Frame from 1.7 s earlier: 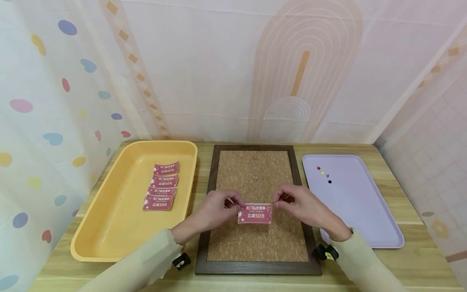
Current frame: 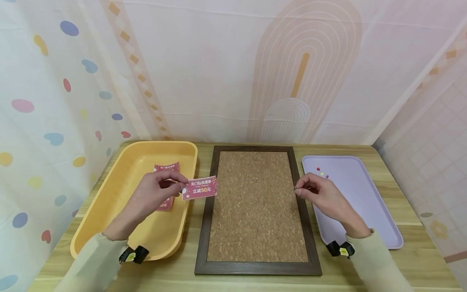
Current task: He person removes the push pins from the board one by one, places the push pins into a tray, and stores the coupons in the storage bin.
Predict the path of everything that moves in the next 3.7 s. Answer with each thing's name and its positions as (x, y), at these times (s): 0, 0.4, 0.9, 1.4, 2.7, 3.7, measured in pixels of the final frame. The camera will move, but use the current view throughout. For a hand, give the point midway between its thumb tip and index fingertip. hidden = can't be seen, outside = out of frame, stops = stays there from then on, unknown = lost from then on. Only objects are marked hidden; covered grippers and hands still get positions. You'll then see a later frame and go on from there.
pink coupon: (200, 188) (187, 189) (173, 194) (168, 197) (157, 209) (155, 210)
small push pin: (295, 189) (299, 187) (308, 187) (318, 185) (331, 189) (331, 189)
left hand: (176, 185) (165, 184) (151, 188) (148, 191) (138, 201) (141, 176)
right hand: (285, 190) (289, 189) (297, 189) (308, 186) (322, 188) (317, 183)

